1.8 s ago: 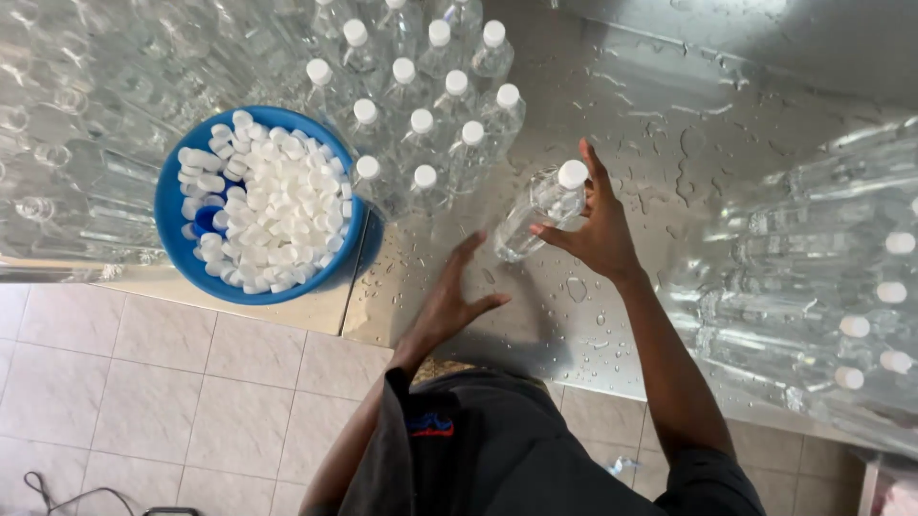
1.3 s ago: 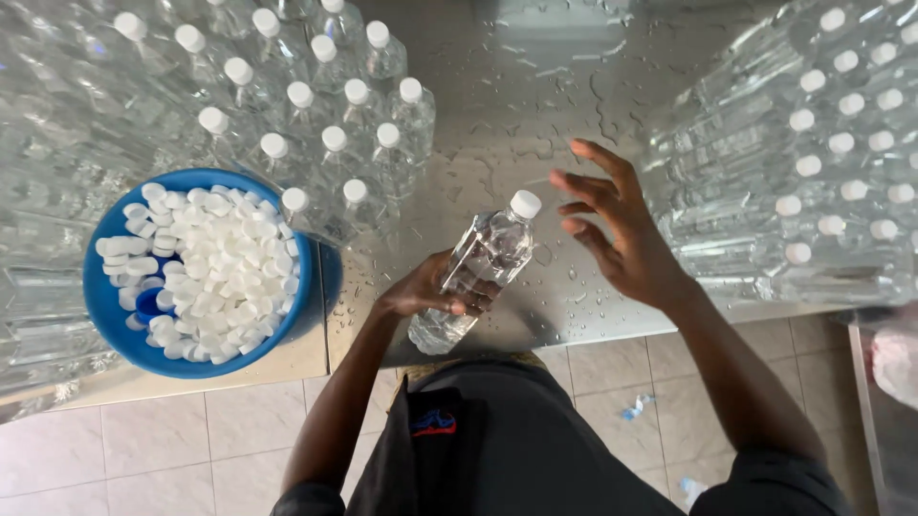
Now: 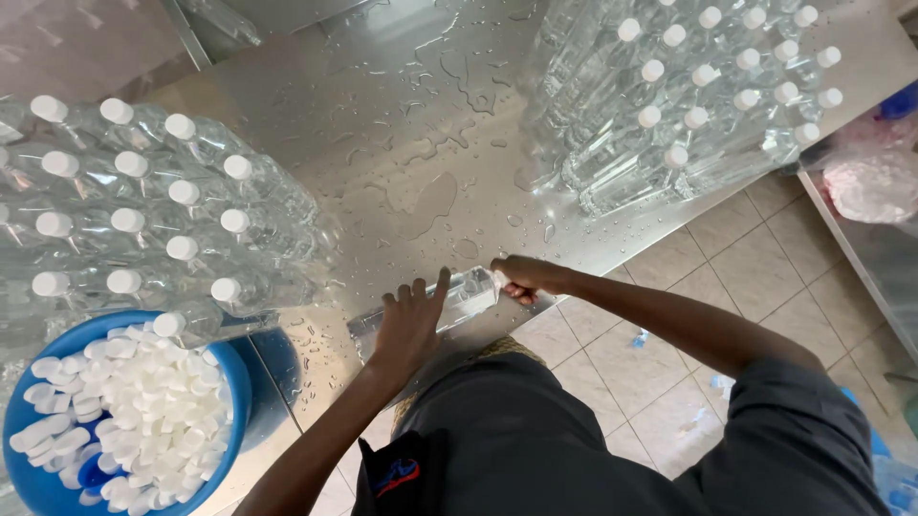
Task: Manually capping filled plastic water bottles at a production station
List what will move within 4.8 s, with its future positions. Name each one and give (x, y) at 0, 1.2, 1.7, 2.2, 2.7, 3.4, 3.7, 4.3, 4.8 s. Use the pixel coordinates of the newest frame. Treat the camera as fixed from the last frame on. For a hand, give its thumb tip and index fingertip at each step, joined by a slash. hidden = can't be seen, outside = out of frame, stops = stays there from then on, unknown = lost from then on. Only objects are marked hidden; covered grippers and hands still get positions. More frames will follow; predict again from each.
clear water bottle with white cap: (427, 311) (533, 45) hidden hidden hidden hidden hidden hidden hidden
clear water bottle with white cap: (284, 204) (284, 204) (272, 185) (377, 246) (393, 316) (415, 342) (410, 374) (428, 313) (448, 271)
left hand: (441, 336)/(443, 271) (385, 351)/(351, 333) (383, 366)/(351, 345) (373, 356)/(308, 285) (372, 391)/(379, 309) (386, 407)/(399, 325) (350, 446)/(411, 392) (417, 365)/(427, 344) (461, 305)/(436, 244)
right hand: (481, 263)/(501, 289) (470, 46)/outside (280, 221)/(236, 161) (370, 277)/(348, 213) (412, 287)/(366, 266) (429, 280)/(419, 286) (476, 327)/(449, 308) (470, 242)/(467, 245) (491, 213)/(488, 219)

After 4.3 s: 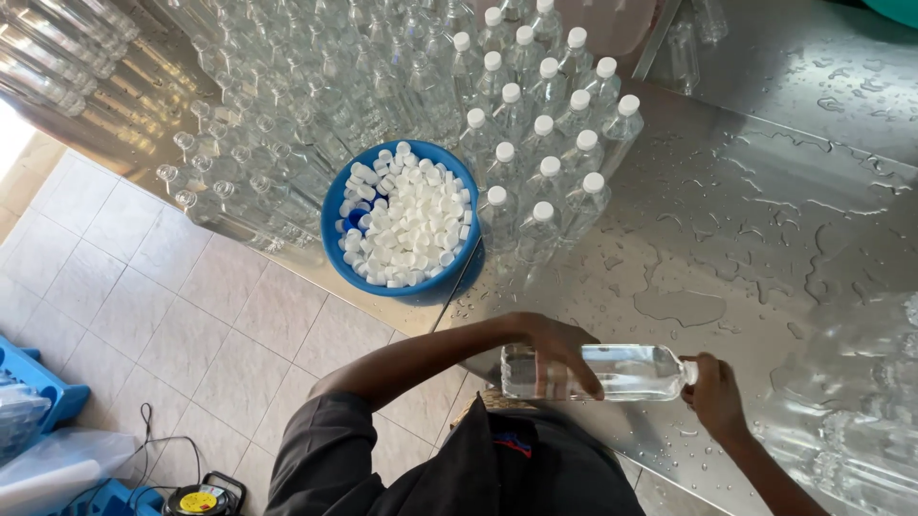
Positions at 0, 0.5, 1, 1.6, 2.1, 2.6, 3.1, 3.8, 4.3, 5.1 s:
clear water bottle with white cap: (597, 373) (644, 367) (862, 346) hidden hidden hidden hidden hidden hidden hidden
clear water bottle with white cap: (578, 214) (578, 214) (578, 214) (578, 214) (579, 231) (585, 328) (570, 368) (577, 386) (575, 392) (599, 355)
left hand: (590, 397)/(598, 393) (638, 400)/(674, 343) (626, 392)/(634, 335) (555, 378)/(554, 326) (526, 368)/(519, 324) (553, 370)/(600, 279) (535, 389)/(599, 343) (526, 395)/(594, 364) (533, 386)/(590, 372) (574, 388)/(607, 329)
right hand: (691, 370)/(684, 369) (757, 375)/(742, 374) (915, 331)/outside (787, 283)/(819, 246) (560, 231)/(595, 189) (593, 357)/(643, 273) (672, 398)/(632, 368) (685, 429)/(677, 376) (676, 403)/(699, 383) (718, 371)/(709, 330)

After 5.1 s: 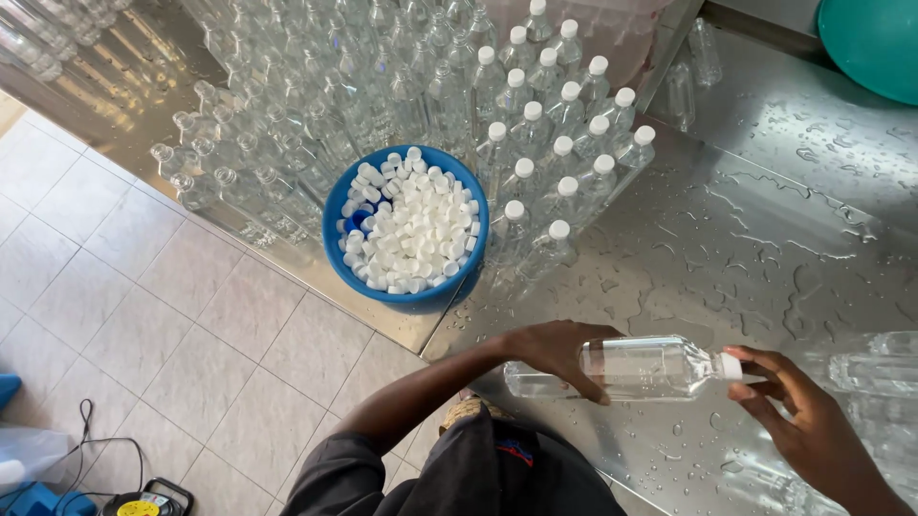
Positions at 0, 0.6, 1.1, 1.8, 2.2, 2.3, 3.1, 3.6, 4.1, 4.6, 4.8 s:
clear water bottle with white cap: (620, 370) (622, 422) (619, 392) (864, 418) hidden hidden hidden hidden hidden hidden hidden
clear water bottle with white cap: (545, 255) (545, 255) (545, 255) (545, 255) (545, 255) (545, 255) (579, 302) (580, 331) (580, 337) (590, 371) (594, 380)
left hand: (602, 400)/(627, 344) (588, 412)/(632, 407) (613, 420)/(653, 364) (595, 414)/(599, 353) (551, 286)/(499, 255) (566, 277)/(511, 248) (597, 328)/(583, 297) (576, 329)/(607, 335) (579, 341)/(605, 343) (571, 383)/(612, 375) (572, 384)/(607, 384)
right hand: (739, 392)/(728, 352) (775, 438)/(771, 468) (720, 395)/(691, 400) outside (792, 382)/(825, 359) (751, 386)/(772, 360) (650, 412)/(654, 392) (671, 390)/(671, 372) (657, 375)/(661, 346) (692, 346)/(670, 312) (702, 369)/(687, 337)

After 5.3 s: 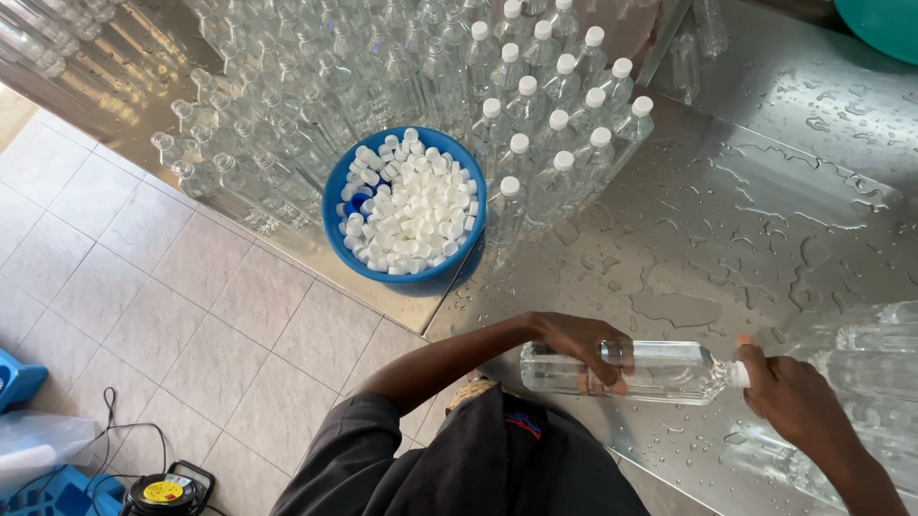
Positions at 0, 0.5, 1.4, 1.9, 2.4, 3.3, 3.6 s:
clear water bottle with white cap: (628, 371) (606, 386) (622, 407) (626, 389) (754, 378) hidden hidden
left hand: (615, 381)/(625, 374) (582, 371)/(602, 387) (581, 376)/(594, 422) (630, 430)/(629, 373) (698, 405)/(731, 341) (536, 233)/(479, 210) (541, 239)/(493, 213)
right hand: (742, 344)/(764, 405) (720, 414)/(734, 399) (764, 449)/(766, 412) (681, 380)/(679, 420) (794, 382)/(803, 385) (627, 340)/(630, 342) (620, 360)/(622, 363)

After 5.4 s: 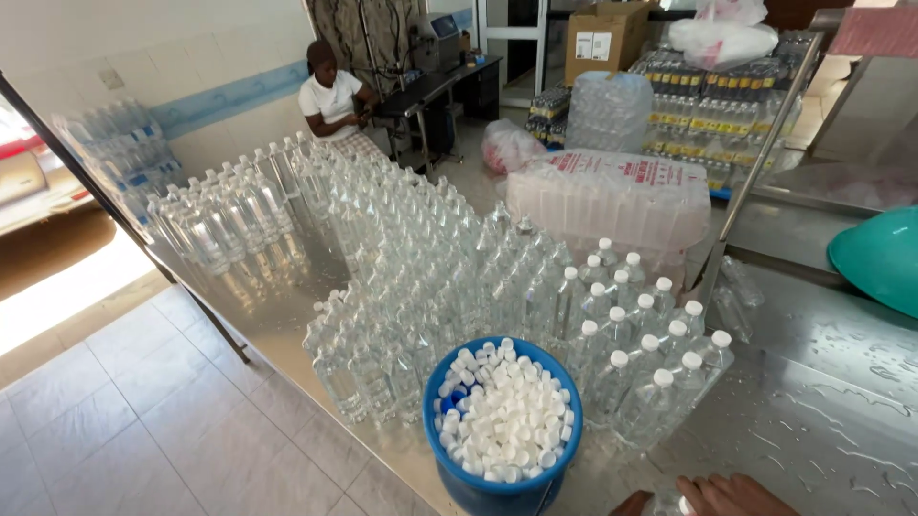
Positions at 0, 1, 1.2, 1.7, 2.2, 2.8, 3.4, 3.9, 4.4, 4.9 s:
clear water bottle with white cap: (668, 503) outside outside outside outside outside hidden hidden hidden hidden
clear water bottle with white cap: (644, 411) (644, 411) (644, 411) (644, 411) (644, 411) (644, 411) (644, 411) (676, 495) (695, 509) (695, 510)
left hand: outside/(654, 508) outside outside outside outside outside (668, 418)/(621, 404) outside/(662, 479) outside/(683, 496) outside/(682, 496)
right hand: outside/(689, 500) outside outside outside outside outside outside outside outside (735, 512)/(739, 490)

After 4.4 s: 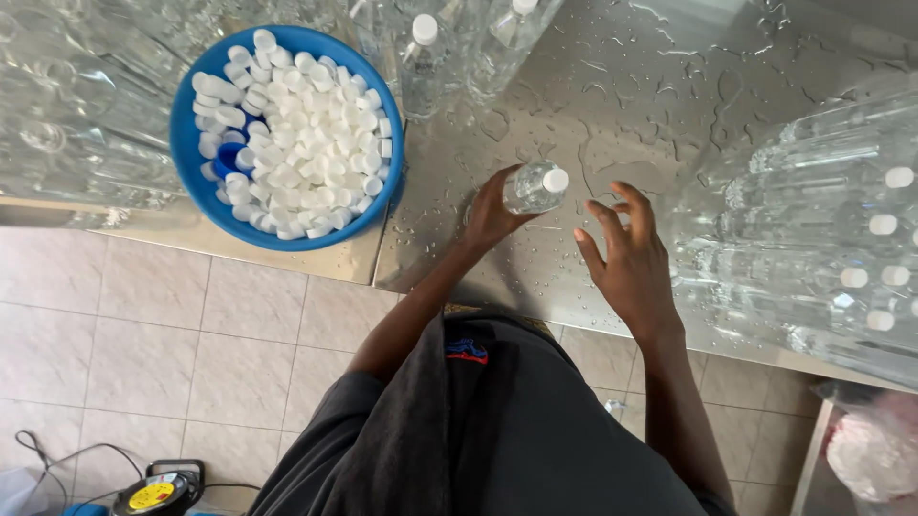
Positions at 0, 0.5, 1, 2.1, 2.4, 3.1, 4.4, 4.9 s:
clear water bottle with white cap: (531, 189) (530, 190) (536, 192) (561, 211) (563, 214) (559, 243) (744, 313) hidden
left hand: (543, 214)/(520, 166) (544, 210)/(519, 166) (547, 220)/(518, 166) (558, 230)/(549, 177) (554, 238)/(558, 180) (541, 259)/(564, 226) (566, 250)/(567, 246) (455, 151)/(457, 139)
right hand: (577, 231)/(590, 207) (567, 196)/(573, 170) (585, 197)/(554, 187) (590, 208)/(621, 205) (588, 214)/(609, 198) (621, 248)/(617, 274) (750, 335)/(768, 340) unknown

